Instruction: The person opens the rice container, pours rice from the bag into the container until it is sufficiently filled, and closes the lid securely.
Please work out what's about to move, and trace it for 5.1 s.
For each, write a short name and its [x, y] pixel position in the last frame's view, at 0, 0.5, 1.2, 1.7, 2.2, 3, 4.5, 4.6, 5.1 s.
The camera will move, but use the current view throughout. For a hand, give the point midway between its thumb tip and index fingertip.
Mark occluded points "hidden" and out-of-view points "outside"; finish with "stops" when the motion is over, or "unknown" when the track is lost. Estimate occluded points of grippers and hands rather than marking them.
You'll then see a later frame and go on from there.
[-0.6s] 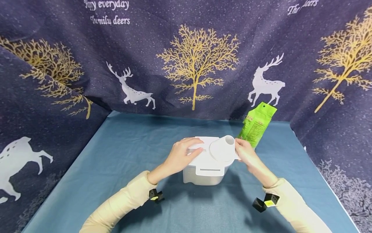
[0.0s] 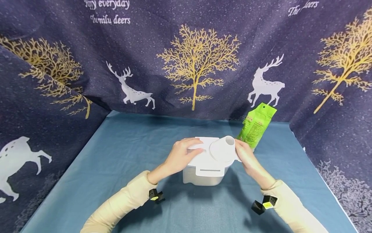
white container lid with spout: [208, 153] [208, 153] [209, 151] [208, 147] [203, 140] [197, 135] [183, 127] [181, 127] [175, 127]
left hand: [203, 148] [203, 148] [204, 145] [198, 140] [192, 134] [186, 129] [172, 125] [170, 124] [165, 125]

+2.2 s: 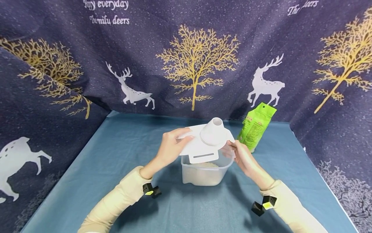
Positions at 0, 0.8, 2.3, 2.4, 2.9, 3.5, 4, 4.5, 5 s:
white container lid with spout: [202, 140] [196, 135] [182, 128] [181, 127] [175, 128] [169, 131] [165, 136] [162, 137] [159, 138]
left hand: [191, 134] [185, 129] [171, 125] [170, 124] [164, 126] [159, 128] [156, 132] [152, 134] [149, 135]

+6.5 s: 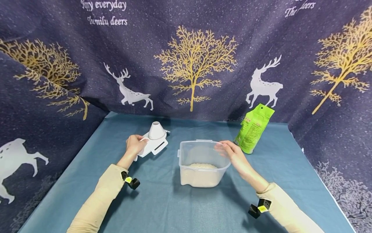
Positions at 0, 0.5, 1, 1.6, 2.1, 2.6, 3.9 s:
left hand: [143, 140] [144, 142] [145, 144] [145, 144] [149, 141] [162, 143] [184, 145]

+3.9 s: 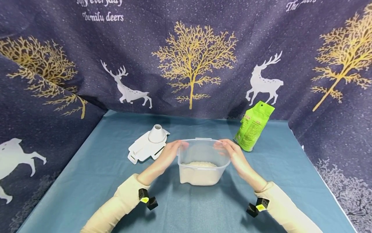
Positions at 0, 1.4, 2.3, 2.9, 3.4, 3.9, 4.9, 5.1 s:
right hand: [218, 142] [222, 141] [229, 140] [239, 142] [244, 142] [247, 144] [256, 144] [256, 143]

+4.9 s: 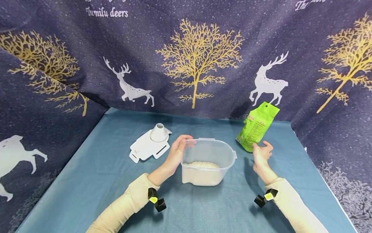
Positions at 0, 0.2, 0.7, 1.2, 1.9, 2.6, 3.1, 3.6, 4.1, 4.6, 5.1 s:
right hand: [259, 145] [260, 144] [257, 144] [255, 141] [252, 139] [248, 137] stops

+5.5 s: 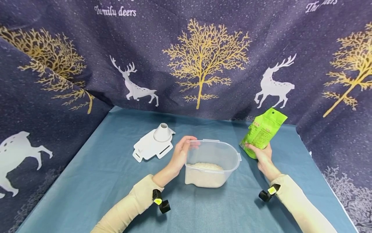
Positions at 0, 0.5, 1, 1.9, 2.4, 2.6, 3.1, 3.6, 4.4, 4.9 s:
right hand: [252, 142] [252, 144] [251, 146] [250, 148] [252, 148] [253, 146] [253, 147] [252, 149] [250, 151] [249, 152]

